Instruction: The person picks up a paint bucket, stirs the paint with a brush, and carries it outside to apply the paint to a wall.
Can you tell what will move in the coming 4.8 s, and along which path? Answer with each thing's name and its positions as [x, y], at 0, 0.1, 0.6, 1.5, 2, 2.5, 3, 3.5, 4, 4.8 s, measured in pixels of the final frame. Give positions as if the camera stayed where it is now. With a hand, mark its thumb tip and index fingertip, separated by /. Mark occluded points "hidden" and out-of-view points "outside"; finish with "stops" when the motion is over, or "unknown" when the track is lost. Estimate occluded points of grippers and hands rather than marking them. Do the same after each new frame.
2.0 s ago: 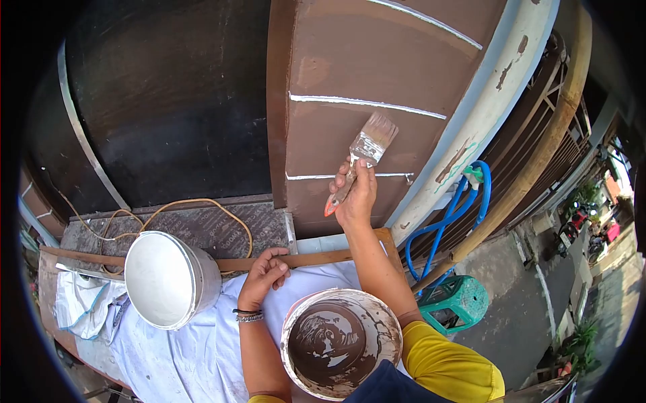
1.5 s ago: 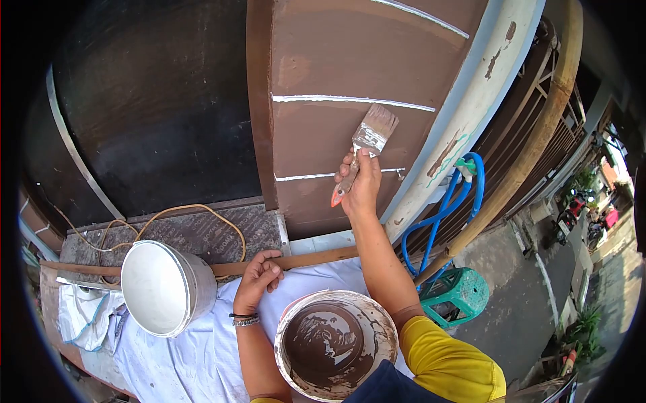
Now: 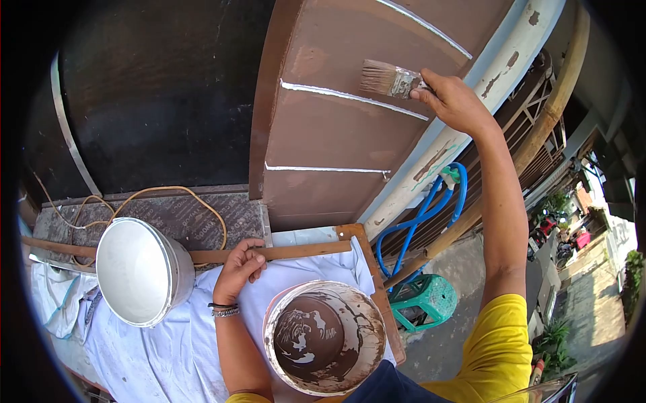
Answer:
paintbrush with red-tipped handle: [406, 84] [408, 89] [392, 163] [384, 161] [392, 147] [391, 145] [391, 145] [388, 144] [386, 144] [381, 145]
right hand: [415, 89]/[426, 88] [414, 95]/[428, 92] [396, 166]/[383, 167] [386, 166]/[375, 158] [392, 153]/[381, 148] [389, 150]/[379, 145] [387, 147]/[380, 145] [384, 147]/[376, 146] [380, 148]/[373, 146] [377, 147]/[369, 147]

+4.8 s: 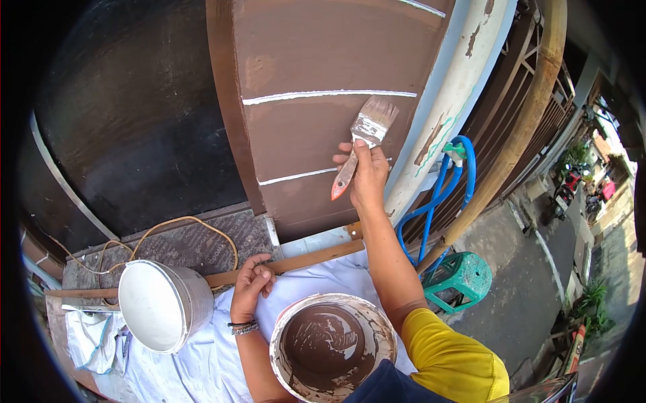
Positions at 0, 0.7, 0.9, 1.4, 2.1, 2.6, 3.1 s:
paintbrush with red-tipped handle: [365, 136] [377, 141] [385, 135] [379, 134] [379, 127] [385, 100] [384, 94]
right hand: [361, 140]/[354, 141] [370, 146]/[364, 144] [380, 141]/[374, 139] [374, 139]/[367, 139] [376, 137]/[373, 136] [393, 114]/[405, 116] [394, 106]/[408, 108]

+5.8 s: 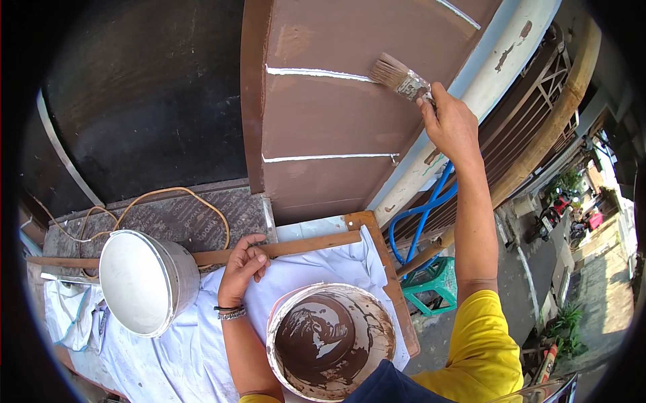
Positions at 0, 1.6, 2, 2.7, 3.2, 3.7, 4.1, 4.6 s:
paintbrush with red-tipped handle: [413, 88] [377, 73] [388, 76] [402, 80] [389, 77] [389, 77] [390, 77] [396, 80]
right hand: [424, 100]/[434, 103] [388, 85]/[401, 84] [400, 88]/[411, 88] [413, 93]/[423, 94] [401, 90]/[411, 89] [402, 90]/[413, 90] [402, 90]/[412, 90] [407, 93]/[417, 93]

